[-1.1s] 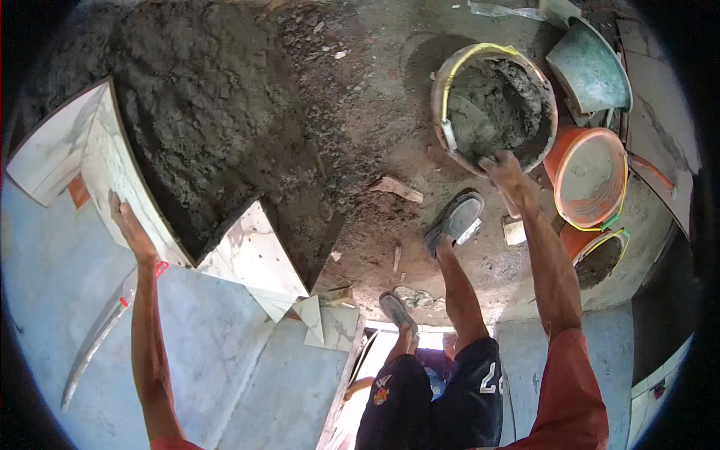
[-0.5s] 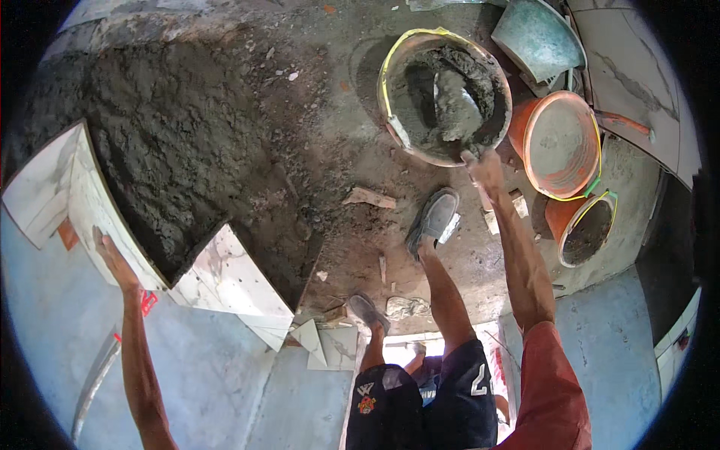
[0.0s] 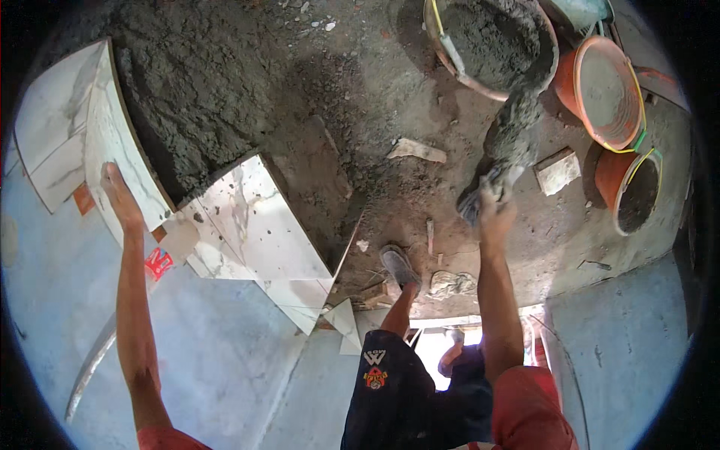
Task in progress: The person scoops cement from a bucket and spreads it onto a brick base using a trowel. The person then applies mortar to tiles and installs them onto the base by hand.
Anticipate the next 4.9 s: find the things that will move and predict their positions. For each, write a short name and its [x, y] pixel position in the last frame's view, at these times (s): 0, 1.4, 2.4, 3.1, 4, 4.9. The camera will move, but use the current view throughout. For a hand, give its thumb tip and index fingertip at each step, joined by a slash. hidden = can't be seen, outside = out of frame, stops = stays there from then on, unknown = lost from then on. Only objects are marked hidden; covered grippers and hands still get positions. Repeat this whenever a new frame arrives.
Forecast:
cement trowel: [512, 141] [515, 68] [507, 165] [538, 151] [512, 69] [542, 94]
left hand: [111, 167]/[117, 160] [130, 167]/[122, 161] [128, 163]/[122, 160] [133, 161]/[125, 159] [127, 175]/[120, 168] [134, 155]/[128, 151]
right hand: [489, 184]/[499, 172] [527, 96]/[531, 99] [500, 214]/[502, 201] [535, 177]/[539, 173] [520, 99]/[524, 102] [536, 159]/[534, 163]

